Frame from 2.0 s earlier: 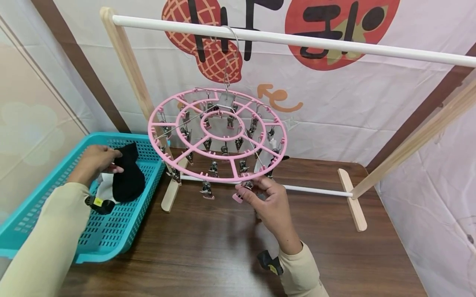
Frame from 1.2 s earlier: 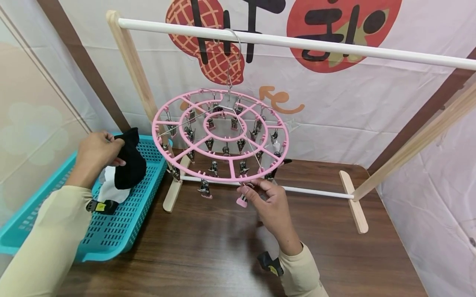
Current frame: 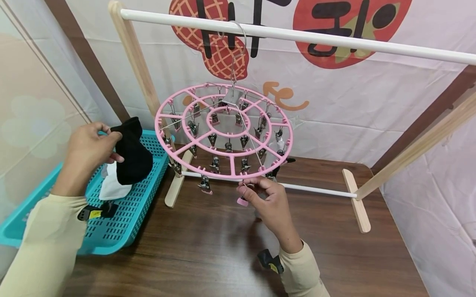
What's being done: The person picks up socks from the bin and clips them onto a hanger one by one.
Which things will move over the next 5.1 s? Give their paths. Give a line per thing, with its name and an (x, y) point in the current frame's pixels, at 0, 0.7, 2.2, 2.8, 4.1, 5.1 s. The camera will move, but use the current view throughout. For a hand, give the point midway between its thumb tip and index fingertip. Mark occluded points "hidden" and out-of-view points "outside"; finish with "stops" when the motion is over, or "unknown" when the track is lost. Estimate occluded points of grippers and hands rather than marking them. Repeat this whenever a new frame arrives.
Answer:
black sock: (133, 153) (135, 157) (149, 173) (158, 184) (201, 218) (212, 222)
left hand: (108, 136) (110, 139) (129, 166) (141, 180) (185, 208) (200, 210)

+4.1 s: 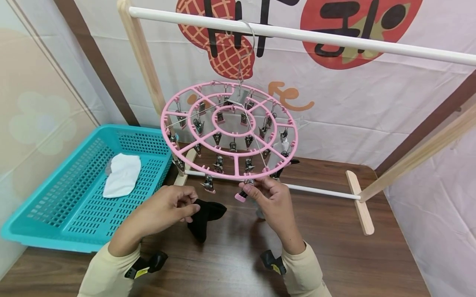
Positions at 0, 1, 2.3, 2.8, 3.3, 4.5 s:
black sock: (204, 217) (215, 222) (228, 223) (231, 219) (231, 219) (232, 210)
left hand: (188, 206) (203, 209) (216, 210) (218, 208) stops

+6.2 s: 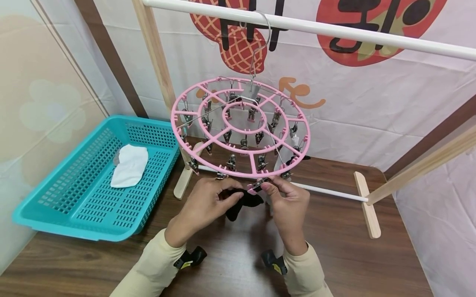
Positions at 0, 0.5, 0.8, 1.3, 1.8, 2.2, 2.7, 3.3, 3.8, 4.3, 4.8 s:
black sock: (240, 202) (239, 203) (235, 206) (228, 208) (226, 210) (230, 214) (230, 215) (239, 208) stops
left hand: (233, 192) (232, 189) (233, 189) (231, 189) (231, 190) (231, 192) (227, 197) (225, 200) (222, 201) (220, 198) (213, 198)
right hand: (253, 179) (247, 182) (246, 183) (244, 186) (242, 181) (244, 180) (250, 177) (259, 172) (262, 171) (265, 171) (269, 171)

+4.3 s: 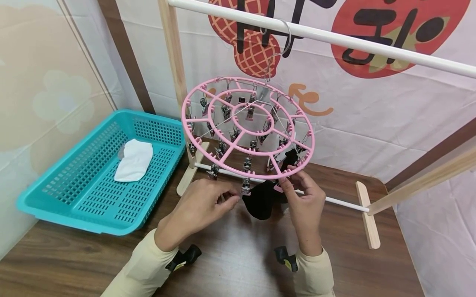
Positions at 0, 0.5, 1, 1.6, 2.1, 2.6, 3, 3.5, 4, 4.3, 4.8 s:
left hand: (229, 197) (221, 196) (214, 194) (205, 190) (202, 186) (195, 183) (192, 182) (190, 182) (186, 180) (183, 179) (177, 180)
right hand: (274, 172) (278, 172) (279, 172) (278, 172) (278, 173) (278, 172) (281, 171) (287, 169) (293, 167) (301, 167) (264, 182)

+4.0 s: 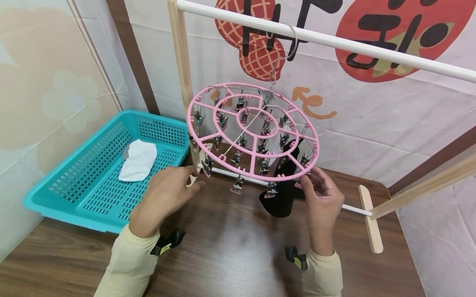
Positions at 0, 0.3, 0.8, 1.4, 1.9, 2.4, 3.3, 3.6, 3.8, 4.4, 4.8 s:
left hand: (190, 180) (186, 179) (181, 181) (178, 181) (178, 181) (178, 182) (177, 181) (171, 180) (168, 179) (151, 175) (145, 171)
right hand: (296, 170) (304, 169) (268, 184) (252, 187) (261, 182) (262, 181) (258, 185) (261, 186) (262, 185) (266, 184) (268, 183)

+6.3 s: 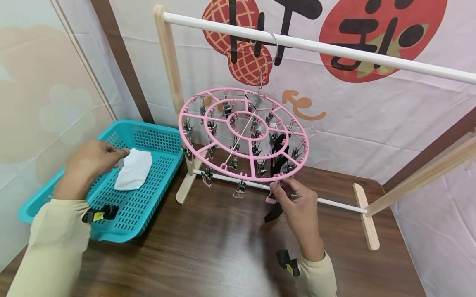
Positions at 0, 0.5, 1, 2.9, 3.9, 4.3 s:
white sock: (134, 169) (134, 169) (134, 169) (134, 169) (143, 165) (144, 165)
left hand: (115, 155) (112, 159) (116, 159) (119, 160) (127, 156) (129, 155)

